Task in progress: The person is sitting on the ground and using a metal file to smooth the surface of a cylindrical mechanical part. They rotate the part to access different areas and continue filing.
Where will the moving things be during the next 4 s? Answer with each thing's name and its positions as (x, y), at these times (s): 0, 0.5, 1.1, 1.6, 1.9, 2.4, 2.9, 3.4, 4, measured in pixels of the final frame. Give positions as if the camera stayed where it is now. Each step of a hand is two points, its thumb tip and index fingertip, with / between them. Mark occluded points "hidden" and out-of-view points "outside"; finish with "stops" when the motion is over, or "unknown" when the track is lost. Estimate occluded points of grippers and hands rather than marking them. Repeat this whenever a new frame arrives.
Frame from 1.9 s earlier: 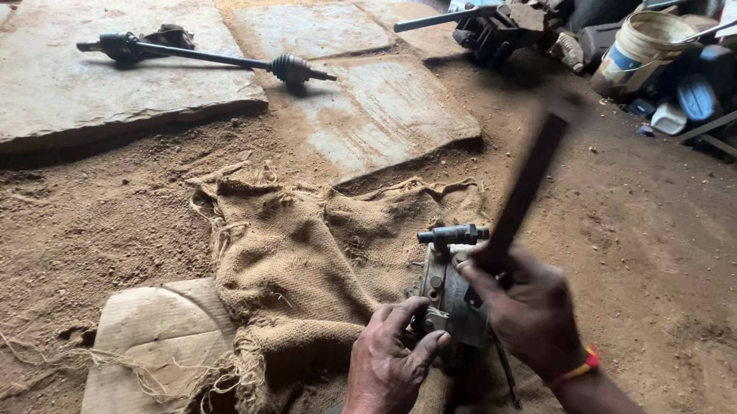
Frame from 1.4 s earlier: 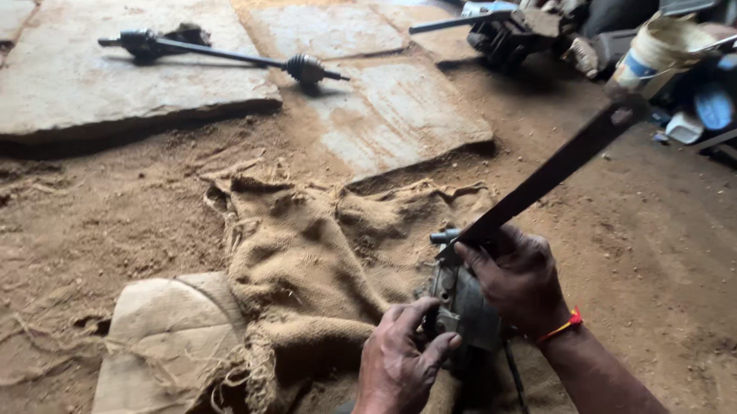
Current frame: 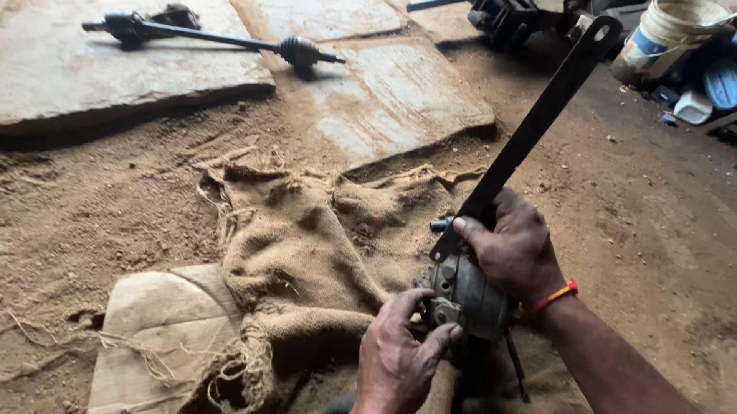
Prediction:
long flat dark metal blade: (526, 138) (501, 134) (490, 143) (521, 147) (509, 155) (549, 154) (548, 174) (540, 186) (548, 216)
right hand: (459, 225)/(460, 212) (446, 236)/(448, 214) (442, 244)/(442, 226) (452, 250)/(449, 228) (448, 255)/(444, 228) (460, 235)/(460, 227) (455, 244)/(450, 234) (450, 242)/(457, 240) (451, 257)/(451, 243)

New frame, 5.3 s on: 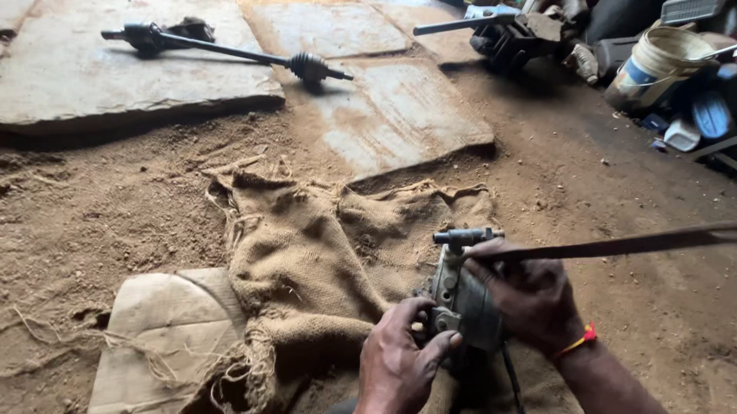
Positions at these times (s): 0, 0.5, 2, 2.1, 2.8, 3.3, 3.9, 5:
long flat dark metal blade: (605, 246) (601, 212) (641, 280) (652, 278) (546, 277) (627, 244) (497, 226) (554, 166)
grey cylindrical mechanical part: (468, 302) (465, 298) (487, 316) (479, 319) (476, 314) (481, 313) (478, 311) (477, 308)
left hand: (456, 340)/(430, 310) (450, 339)/(426, 310) (464, 388)/(443, 316) (457, 391)/(446, 320) (466, 376)/(469, 312) (469, 407)/(471, 320) (472, 401)/(466, 322) outside/(462, 324)
right hand: (469, 275)/(470, 262) (474, 275)/(472, 266) (512, 244)/(507, 237) (512, 251)/(504, 246) (472, 288)/(470, 278) (490, 279)/(488, 268) (465, 267)/(467, 269) (483, 266)/(474, 254)

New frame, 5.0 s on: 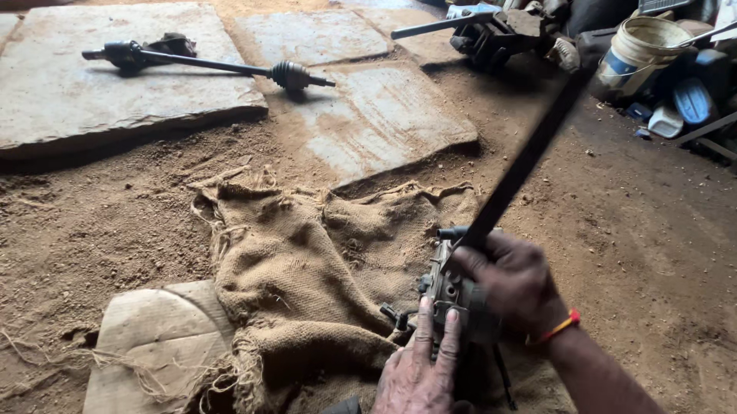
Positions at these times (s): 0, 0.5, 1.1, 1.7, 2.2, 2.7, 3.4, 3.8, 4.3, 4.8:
long flat dark metal blade: (527, 159) (522, 156) (475, 180) (502, 166) (469, 186) (614, 221) (600, 274) (610, 249) (616, 248) (611, 253)
left hand: (462, 410)/(448, 320) (459, 412)/(448, 321) (464, 407)/(451, 322) (431, 371)/(445, 316) (441, 363)/(448, 312) (440, 353)/(445, 318) (445, 356)/(454, 318) (440, 358)/(451, 317) (456, 390)/(446, 321) (441, 369)/(445, 318)
right hand: (464, 262)/(455, 251) (460, 243)/(459, 234) (446, 259)/(444, 246) (450, 262)/(446, 242) (442, 268)/(438, 235) (498, 243)/(502, 239) (464, 275)/(460, 266) (470, 268)/(467, 260) (475, 264)/(472, 258) (475, 265)/(473, 255)

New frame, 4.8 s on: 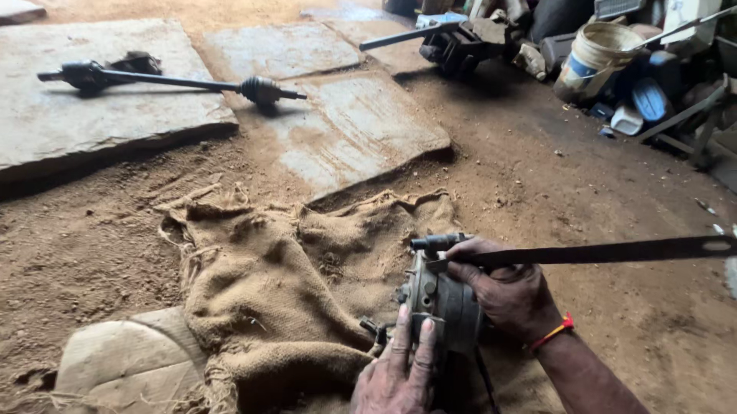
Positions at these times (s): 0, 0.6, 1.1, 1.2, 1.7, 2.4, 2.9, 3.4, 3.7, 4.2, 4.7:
long flat dark metal blade: (582, 254) (583, 244) (581, 257) (586, 268) (573, 288) (587, 319) (588, 340) (589, 351) (583, 333) (599, 321) (626, 272)
left hand: (424, 380)/(425, 328) (417, 372)/(428, 327) (419, 372)/(429, 328) (421, 368)/(430, 326) (424, 375)/(428, 325) (442, 407)/(429, 325) (437, 411)/(429, 325) (421, 374)/(421, 326) (419, 370)/(424, 323) (424, 375)/(424, 322) (384, 370)/(371, 338)
right hand: (453, 272)/(450, 262) (457, 269)/(454, 259) (450, 281)/(446, 271) (449, 285)/(445, 277) (439, 279)/(438, 270) (445, 285)/(444, 278) (445, 301)/(446, 295) (457, 314)/(440, 292) (447, 305)/(445, 295) (452, 301)/(450, 293) (481, 283)/(476, 278)

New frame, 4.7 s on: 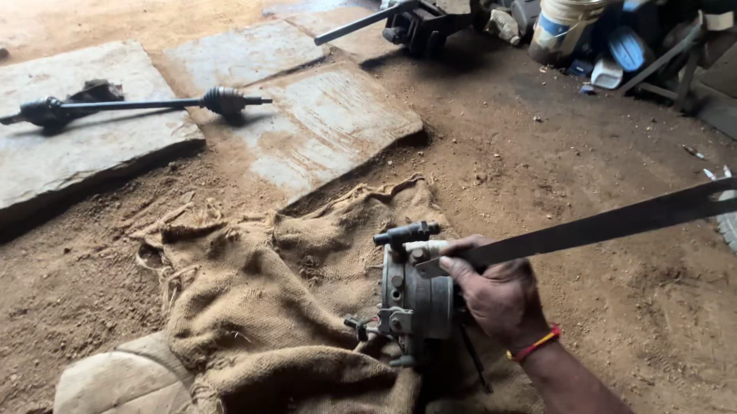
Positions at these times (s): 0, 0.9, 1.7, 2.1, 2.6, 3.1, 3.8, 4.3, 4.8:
long flat dark metal blade: (582, 232) (558, 272) (536, 294) (449, 321) (493, 308) (491, 311) (496, 272) (444, 339) (516, 267)
left hand: (368, 361)/(354, 331) (372, 358)/(373, 319) (402, 374)/(398, 316) (410, 358)/(406, 312) (408, 363)/(401, 317) (406, 358)/(403, 315) (405, 363)/(402, 315) (401, 359)/(401, 317) (398, 361)/(398, 321)
right hand: (446, 263)/(441, 259) (430, 260)/(430, 253) (412, 262)/(410, 247) (394, 273)/(391, 258) (400, 267)/(395, 255) (401, 269)/(396, 254) (390, 270)/(382, 256) (384, 318)/(372, 302) (409, 270)/(403, 255)

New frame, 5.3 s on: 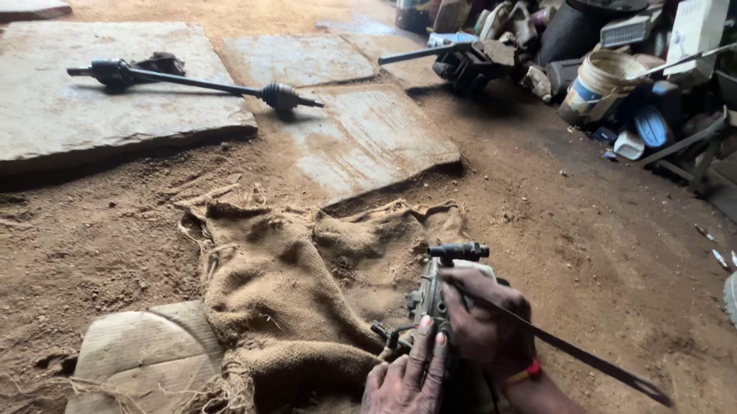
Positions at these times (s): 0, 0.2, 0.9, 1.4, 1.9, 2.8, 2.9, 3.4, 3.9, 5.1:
long flat dark metal blade: (553, 340) (557, 326) (411, 391) (393, 317) hidden hidden hidden hidden hidden hidden
grey cylindrical mechanical part: (451, 314) (448, 309) (472, 302) (499, 321) (492, 328) (494, 337) stops
left hand: (424, 374)/(442, 336) (425, 379)/(440, 337) (393, 352)/(403, 330) (379, 338)/(379, 329) (437, 312)/(444, 287) (472, 312)/(459, 302) (470, 308)/(456, 299) (450, 310)/(454, 297) (450, 301)/(440, 301) (447, 309)/(449, 287)
right hand: (450, 288)/(446, 276) (463, 273)/(462, 260) (407, 342)/(400, 304) (516, 278)/(515, 250) (503, 283)/(523, 253) (499, 286)/(520, 261) stops

